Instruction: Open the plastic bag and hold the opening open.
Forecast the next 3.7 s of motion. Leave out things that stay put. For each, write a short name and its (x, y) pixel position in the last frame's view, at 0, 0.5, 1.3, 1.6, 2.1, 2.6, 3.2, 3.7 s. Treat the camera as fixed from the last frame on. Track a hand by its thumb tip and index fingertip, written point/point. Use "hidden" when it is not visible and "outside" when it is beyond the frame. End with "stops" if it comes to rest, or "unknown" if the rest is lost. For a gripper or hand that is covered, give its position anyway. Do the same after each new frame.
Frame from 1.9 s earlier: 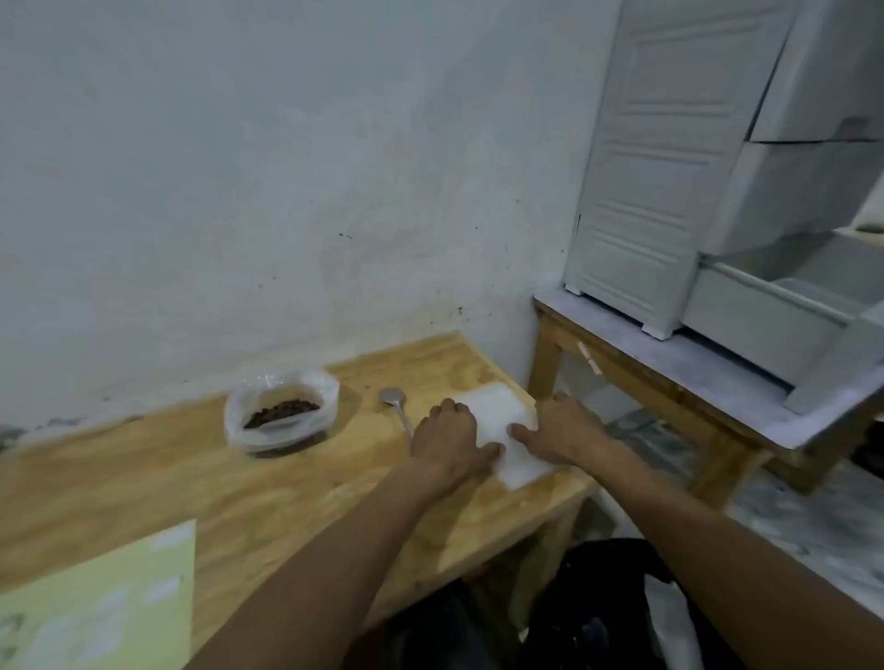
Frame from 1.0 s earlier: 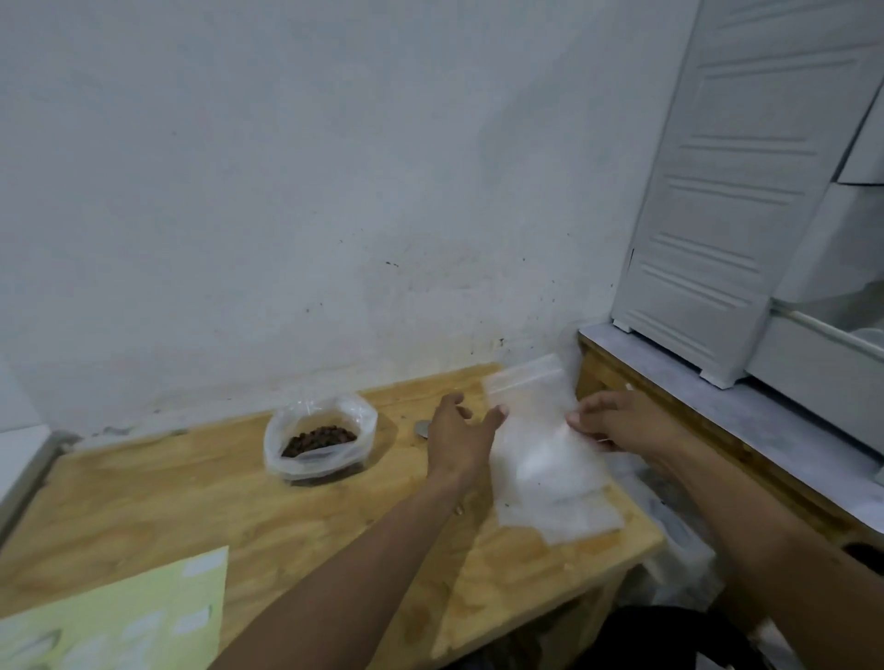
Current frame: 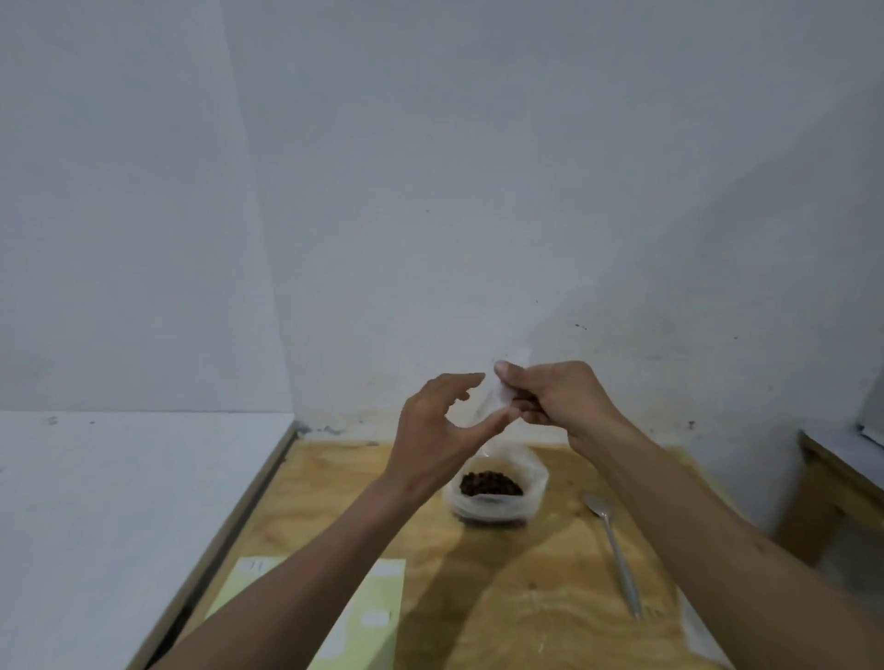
clear zip plastic bag: (503, 421) (499, 442) (487, 452) (492, 456) (475, 446) (462, 405) (451, 403) (461, 404)
left hand: (513, 414)/(483, 379) (488, 393)/(496, 408) (451, 420)/(459, 437) (463, 416)/(473, 426) (440, 413)/(455, 412) (491, 441)/(452, 347) (480, 434)/(433, 344) (478, 439)/(450, 351)
right hand: (495, 364)/(507, 391) (495, 374)/(500, 403) (482, 409)/(486, 433) (483, 403)/(485, 429) (488, 414)/(477, 426) (479, 391)/(500, 416) (469, 387)/(463, 396) (456, 399)/(468, 403)

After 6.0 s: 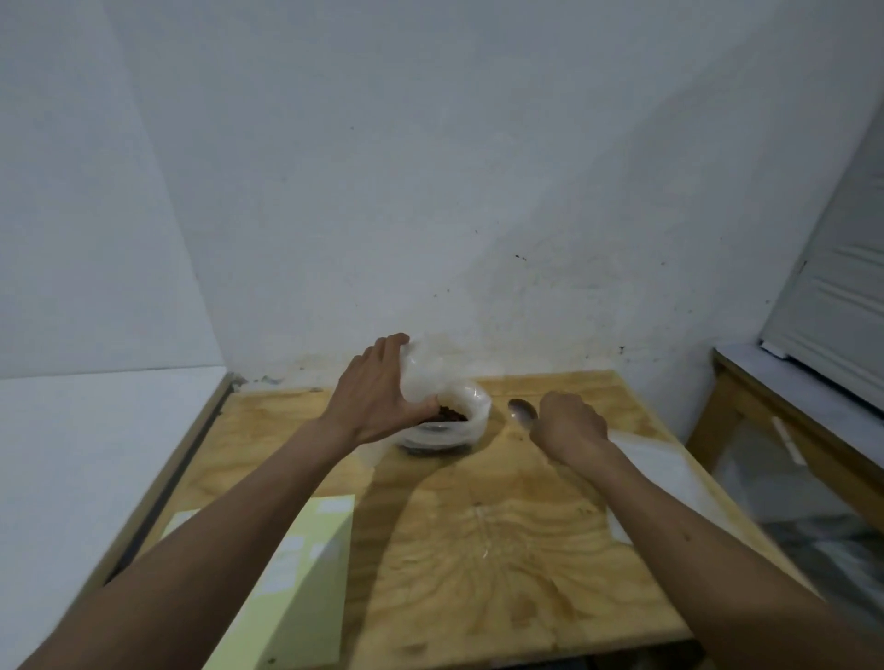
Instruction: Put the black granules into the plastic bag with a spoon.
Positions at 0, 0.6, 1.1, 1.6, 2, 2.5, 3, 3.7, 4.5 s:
clear zip plastic bag: (414, 387) (360, 382) (362, 401) (361, 407) (359, 403) (342, 416) (350, 431) (344, 430) (359, 433)
metal spoon: (529, 417) (447, 357) (470, 379) (468, 393) (469, 389) (413, 329) (462, 383) (463, 368) (456, 391)
left hand: (446, 398)/(404, 338) (389, 393)/(346, 338) (389, 411)/(357, 344) (390, 422)/(364, 355) (384, 414)/(355, 351) (380, 403)/(351, 351) (392, 414)/(369, 369) (385, 415)/(365, 364) (403, 417)/(382, 393)
right hand: (542, 421)/(549, 432) (475, 350)/(479, 356) (492, 348)/(485, 375) (491, 384)/(484, 394) (492, 383)/(492, 391) (437, 310)/(430, 322) (483, 348)/(483, 381) (489, 358)/(485, 367) (481, 359)/(474, 391)

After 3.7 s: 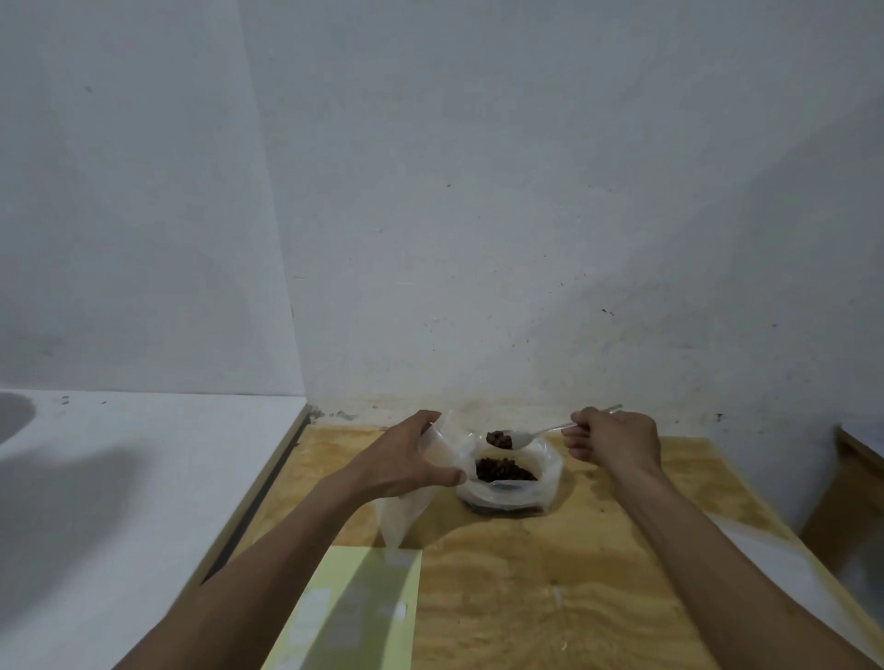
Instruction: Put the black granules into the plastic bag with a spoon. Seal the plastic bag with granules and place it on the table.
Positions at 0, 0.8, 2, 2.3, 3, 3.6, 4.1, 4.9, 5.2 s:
clear zip plastic bag: (421, 481) (436, 486) (404, 477) (397, 479) (436, 470) (436, 456) (406, 469) (405, 479) (392, 461)
metal spoon: (550, 430) (541, 455) (496, 398) (498, 393) (522, 478) (516, 491) stops
left hand: (465, 471)/(445, 413) (482, 475)/(461, 445) (453, 460)/(431, 423) (443, 460)/(423, 420) (481, 441)/(446, 403) (481, 450)/(435, 377) (411, 397)/(414, 400) (384, 404)/(389, 414) (371, 387)/(374, 395)
right hand: (576, 419)/(571, 429) (569, 421)/(559, 455) (525, 381)/(515, 385) (529, 376)/(518, 384) (535, 498)/(513, 487) (475, 406)/(476, 398) (438, 414)/(443, 412) (412, 411)/(425, 433) (414, 393)/(437, 422)

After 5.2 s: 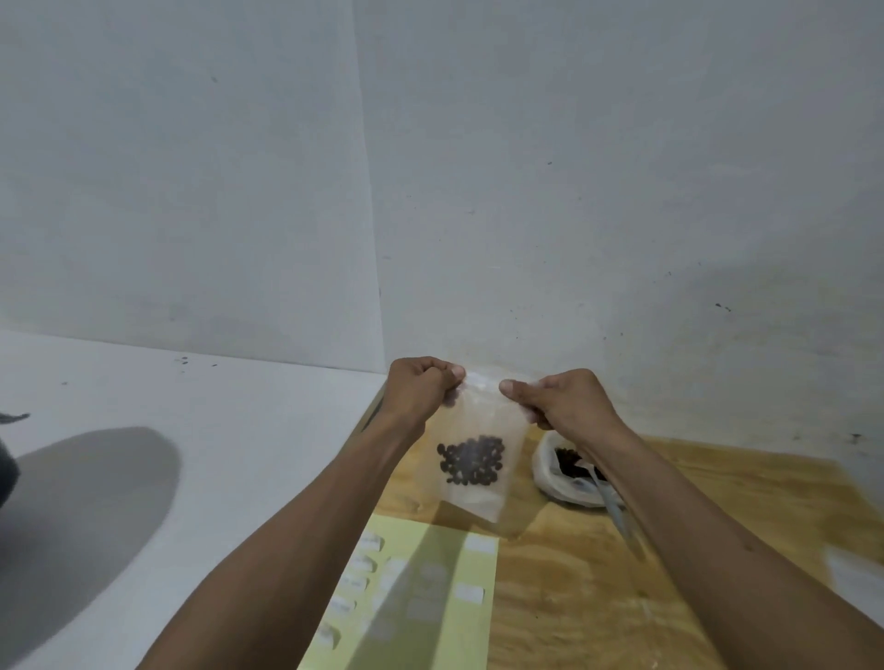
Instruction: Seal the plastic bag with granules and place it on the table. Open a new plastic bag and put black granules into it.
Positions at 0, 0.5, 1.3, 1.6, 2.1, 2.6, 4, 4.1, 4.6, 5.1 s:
clear zip plastic bag: (475, 448) (469, 437) (456, 448) (462, 454) stops
clear zip plastic bag: (859, 583) (859, 583) (859, 583) (859, 583) (859, 583) outside (572, 417) (577, 411) (595, 420) (588, 386)
left hand: (456, 371)/(458, 380) (446, 412)/(436, 412) (435, 448)/(424, 450) (441, 404)/(429, 392) (766, 484)/(745, 473) (850, 613)/(859, 628) (555, 369)/(556, 373) (553, 369)/(552, 368) (565, 391)/(575, 392) (598, 390)/(578, 315)
right hand: (501, 381)/(523, 413) (492, 432)/(502, 447) (474, 449)/(489, 458) (489, 418)/(497, 420) (859, 540)/outside outside (557, 399)/(584, 411) (565, 385)/(591, 406) (621, 377)/(609, 381) (605, 387)/(588, 383)

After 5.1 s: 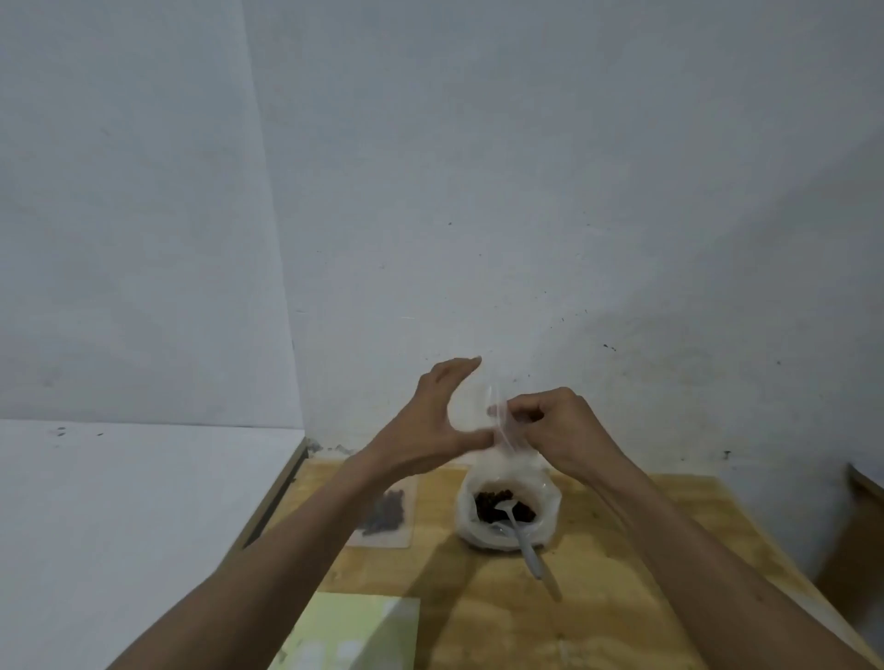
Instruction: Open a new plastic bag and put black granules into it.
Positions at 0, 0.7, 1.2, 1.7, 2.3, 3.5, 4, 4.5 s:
clear zip plastic bag: (495, 431) (490, 447) (460, 453) (452, 501) (423, 508) (417, 501) (389, 503) (417, 515)
metal spoon: (521, 537) (521, 537) (521, 537) (535, 481) (558, 486) (526, 441) (505, 425) (548, 493)
left hand: (502, 435)/(483, 362) (518, 488)/(487, 402) (490, 468)/(456, 415) (493, 509)/(459, 454) (481, 503)/(442, 442) (467, 490)/(433, 431) (440, 483)/(411, 440) (474, 491)/(438, 442)
right hand: (511, 430)/(496, 427) (489, 437)/(490, 435) (531, 463)/(504, 453) (542, 478)/(537, 480) (597, 467)/(587, 500) (569, 422)/(556, 442) (548, 411)/(533, 427) (578, 458)/(583, 485)

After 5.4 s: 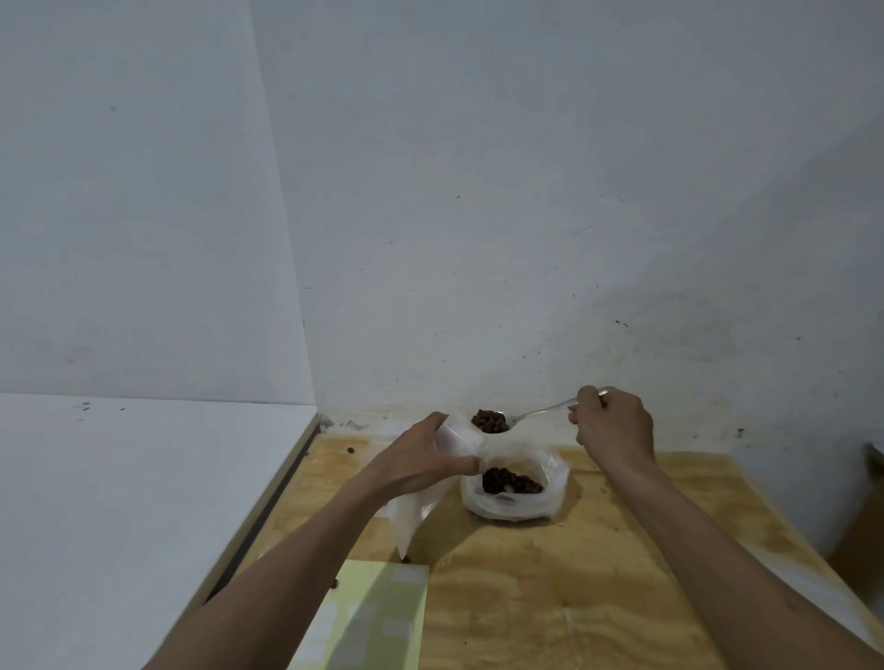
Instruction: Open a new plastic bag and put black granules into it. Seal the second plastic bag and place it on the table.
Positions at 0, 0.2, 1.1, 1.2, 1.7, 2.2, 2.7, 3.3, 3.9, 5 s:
clear zip plastic bag: (431, 483) (423, 485) (436, 495) (437, 493) (424, 481) (418, 489) (422, 470) (440, 454) (423, 466) (395, 446)
metal spoon: (541, 410) (516, 403) (544, 467) (543, 468) (560, 424) (504, 388) (526, 488) (528, 510) stops
left hand: (482, 460)/(443, 410) (477, 454)/(438, 420) (499, 470)/(468, 438) (499, 469)/(465, 430) (483, 458)/(444, 414) (474, 460)/(436, 413) (468, 424)/(427, 397) (423, 361)/(437, 381) (419, 394)/(423, 398) (377, 376)/(382, 379)
right hand: (589, 394)/(576, 419) (555, 383)/(540, 400) (579, 448)/(574, 476) (576, 456)/(567, 489) (608, 413)/(589, 436) (542, 361)/(532, 382) (546, 518)/(538, 503) (462, 436)/(460, 448) (438, 399)/(440, 397) (428, 389)/(442, 408)

